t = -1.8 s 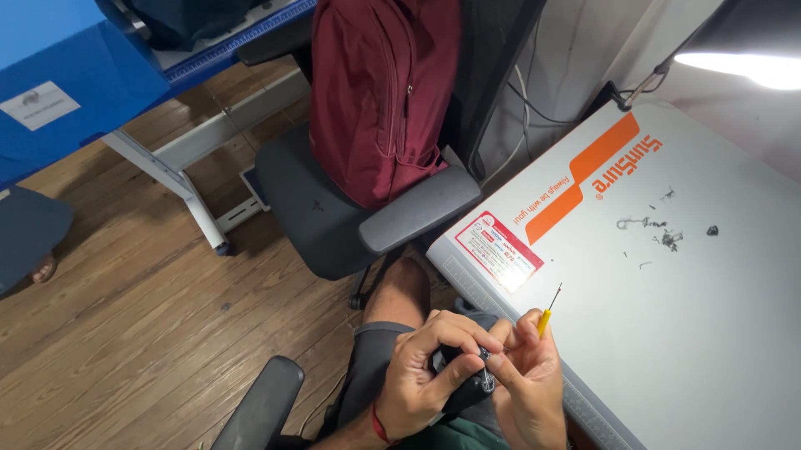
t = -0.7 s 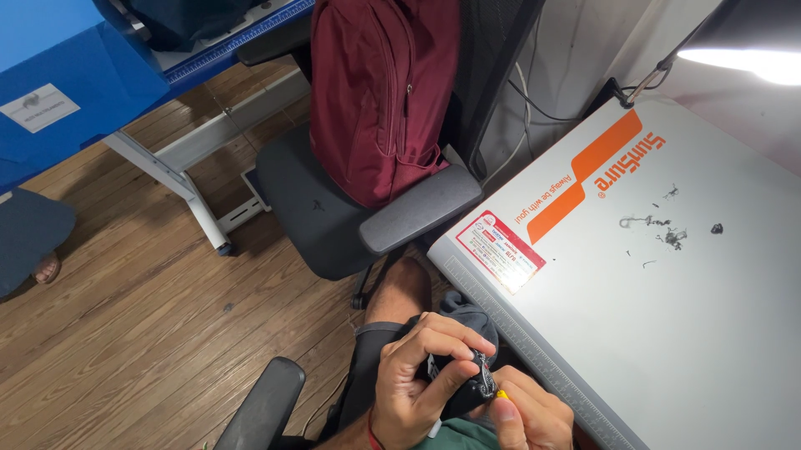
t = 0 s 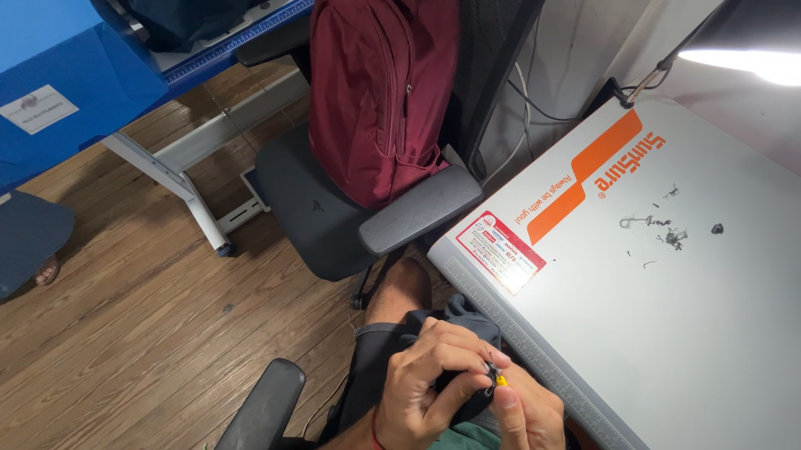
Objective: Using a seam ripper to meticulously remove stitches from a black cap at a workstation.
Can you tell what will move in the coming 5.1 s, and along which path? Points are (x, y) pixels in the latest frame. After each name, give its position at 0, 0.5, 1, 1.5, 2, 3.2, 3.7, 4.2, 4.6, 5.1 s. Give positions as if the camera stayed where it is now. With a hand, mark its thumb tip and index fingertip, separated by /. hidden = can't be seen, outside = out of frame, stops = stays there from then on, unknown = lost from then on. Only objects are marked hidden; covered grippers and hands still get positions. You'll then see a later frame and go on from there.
yellow-handled seam ripper: (501, 380) (592, 375) (583, 359) (537, 325) (583, 339) hidden hidden (496, 381) (489, 385) (485, 388)
black fabric cap: (461, 382) (471, 372) (463, 373) (465, 392) (474, 378) (382, 346) (399, 370) (435, 390) stops
left hand: (486, 374)/(485, 375) (484, 374)/(489, 367) (480, 356)/(478, 356) (475, 352)/(476, 357) (487, 365)/(492, 360) (453, 340)/(472, 319) (436, 347)/(440, 345) (437, 348)/(438, 344) (442, 353)/(445, 351) (441, 363)/(448, 365)
right hand: (504, 385)/(481, 399) (499, 379)/(558, 387) (497, 368)/(550, 374) (501, 356)/(524, 353) (496, 362)/(551, 359) unknown

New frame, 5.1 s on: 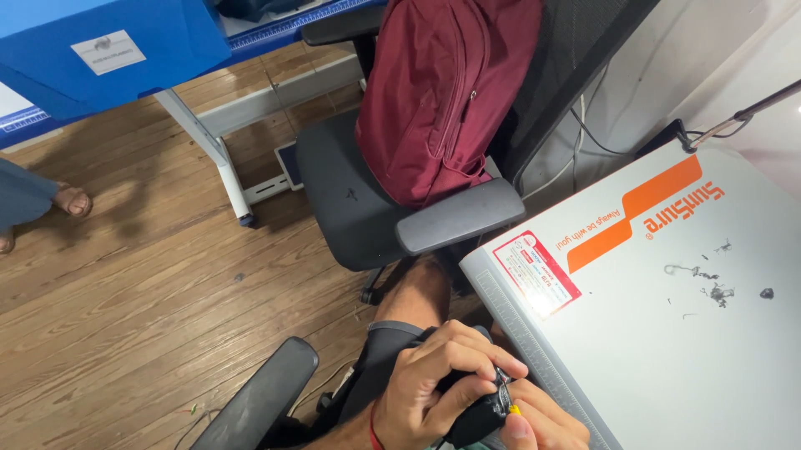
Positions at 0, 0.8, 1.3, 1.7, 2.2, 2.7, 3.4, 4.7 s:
yellow-handled seam ripper: (514, 410) (608, 407) (591, 389) (569, 353) (600, 357) (624, 369) (654, 356) (624, 342)
black fabric cap: (476, 404) (486, 396) (476, 399) (477, 393) (486, 390) (491, 390) (502, 401) (488, 401)
left hand: (486, 377)/(489, 380) (497, 392)/(509, 383) (498, 374)/(488, 375) (489, 358)/(489, 364) (510, 371)/(502, 364) (520, 388)/(512, 359) (529, 394)/(526, 380) (508, 388)/(493, 364)
right hand: (515, 403)/(497, 437) (511, 399)/(571, 401) (502, 389)/(560, 391) (506, 367)/(545, 370) (517, 367)/(567, 372) (518, 377)/(586, 374) (576, 363)/(616, 369) (530, 372)/(595, 360)

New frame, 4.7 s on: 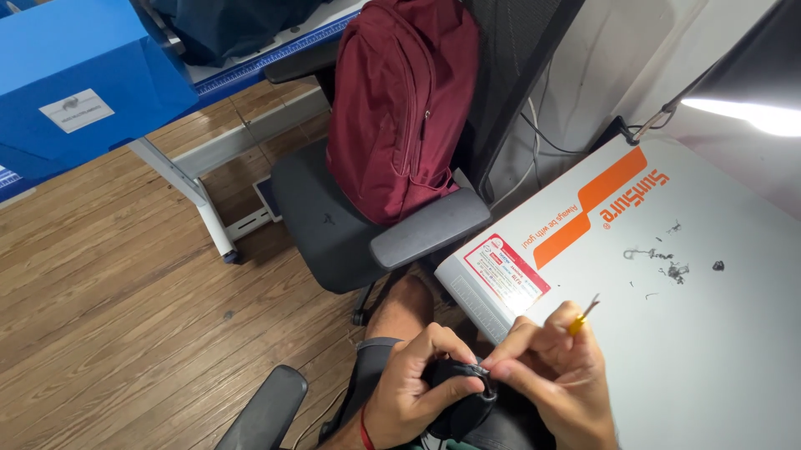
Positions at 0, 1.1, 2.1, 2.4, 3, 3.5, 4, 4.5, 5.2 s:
yellow-handled seam ripper: (578, 324) (584, 348) (703, 328) (779, 299) (608, 379) (631, 346) (596, 343) (572, 391) (573, 353)
black fabric cap: (463, 397) (467, 400) (460, 388) (457, 391) (470, 382) (483, 383) (480, 381) (461, 380) (459, 390)
loose dark thread: hidden hidden (568, 338) (611, 311) stops
left hand: (479, 382)/(465, 362) (490, 396)/(480, 378) (489, 393)/(444, 376) (478, 383)/(439, 380) (491, 382)/(453, 382) (480, 375)/(454, 369) (495, 365)/(495, 353) (485, 362)/(476, 356) (469, 356)/(471, 363)
right hand: (499, 364)/(556, 345) (498, 400)/(562, 380) (590, 311)/(657, 331) (675, 274)/(747, 302) (500, 428)/(591, 352) (539, 358)/(595, 360) (510, 357)/(562, 359) (502, 370)/(528, 369) (495, 375)/(542, 372)

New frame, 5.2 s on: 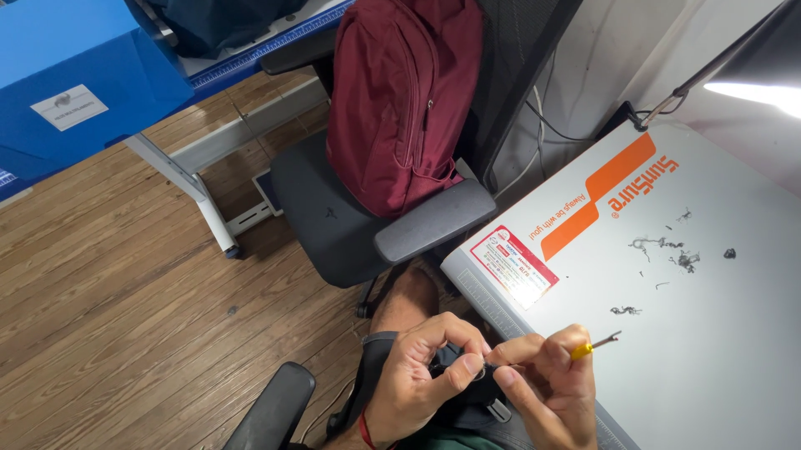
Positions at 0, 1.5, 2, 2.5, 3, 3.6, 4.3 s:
yellow-handled seam ripper: (584, 350) (647, 350) (661, 330) (596, 321) (607, 325) (638, 355) (640, 328)
black fabric cap: (468, 390) (489, 405) (490, 388) (486, 400) (484, 394) (477, 383) (480, 373)
left hand: (479, 357)/(480, 362) (493, 379)/(490, 364) (455, 372)/(451, 361) (433, 366)/(430, 389) (456, 372)/(439, 364) (443, 358)/(440, 347) (455, 371)/(451, 352)
right hand: (504, 373)/(552, 370) (541, 381)/(606, 360) (589, 362)/(628, 343) (550, 369)/(576, 346) (556, 369)/(588, 351) (534, 366)/(596, 365) (551, 336)/(603, 342)

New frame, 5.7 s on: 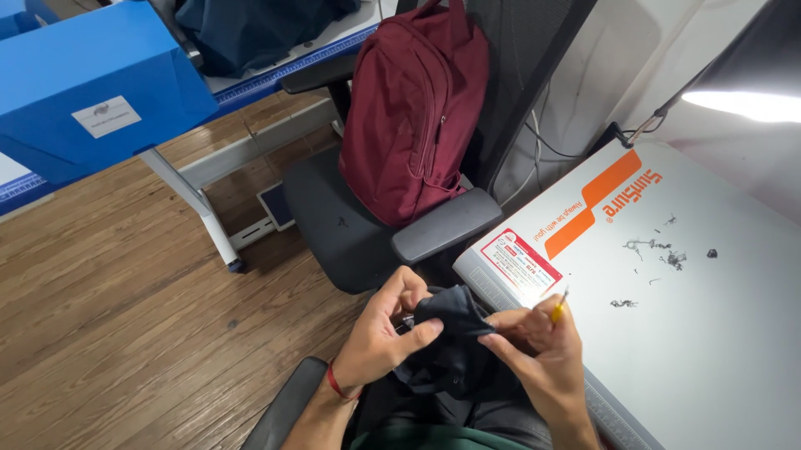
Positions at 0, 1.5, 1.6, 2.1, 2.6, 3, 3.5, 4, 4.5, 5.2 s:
yellow-handled seam ripper: (558, 310) (551, 429) (553, 403) (532, 349) (543, 349) (544, 350) (515, 360) (525, 353) (488, 341) (515, 321)
black fabric cap: (451, 340) (437, 440) (439, 439) (433, 426) (437, 408) (435, 400) (408, 376) (396, 367) (403, 377) (428, 402)
left hand: (444, 325)/(420, 309) (449, 435)/(458, 423) (447, 409)/(450, 398) (440, 381)/(428, 369) (442, 327)/(456, 320) (445, 334)/(461, 320) (397, 268)/(408, 262) (357, 249)/(364, 237) (407, 303)/(416, 280) (455, 400)/(467, 329)
right hand: (484, 339)/(531, 329) (471, 407)/(531, 423) (462, 406)/(524, 407) (472, 409)/(514, 380) (478, 389)/(520, 371) (476, 392)/(524, 373) (468, 405)/(506, 389) (477, 406)/(513, 383) (448, 388)/(486, 370) (459, 368)/(504, 352)

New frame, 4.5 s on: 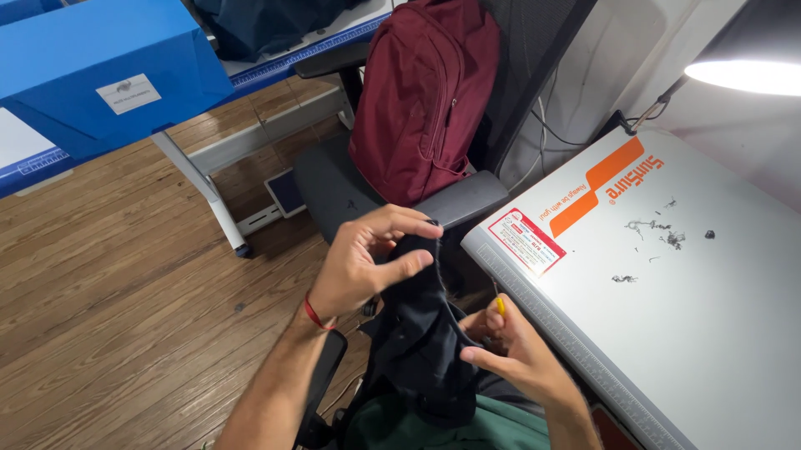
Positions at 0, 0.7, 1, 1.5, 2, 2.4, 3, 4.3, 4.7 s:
yellow-handled seam ripper: (501, 304) (528, 282) (537, 281) (571, 309) (570, 346) (596, 373) (599, 344) (568, 309) (578, 305)
black fabric cap: (423, 331) (446, 354) (459, 342) (470, 337) (484, 355) (490, 366) (481, 375) (485, 367) (496, 363)
left hand: (431, 257)/(439, 237) (473, 348)/(483, 287) (449, 288)/(453, 259) (451, 313)/(462, 289) (470, 333)/(472, 339) (471, 349)/(469, 349) (460, 348)/(444, 329) (459, 311)/(459, 287) (426, 287)/(423, 277)
right hand: (463, 346)/(498, 332) (475, 325)/(517, 311) (495, 316)/(526, 306) (498, 331)/(544, 320) (495, 346)/(544, 344) (505, 348)/(568, 367) (503, 366)/(564, 359) (518, 346)/(545, 330) (542, 348)/(562, 335)

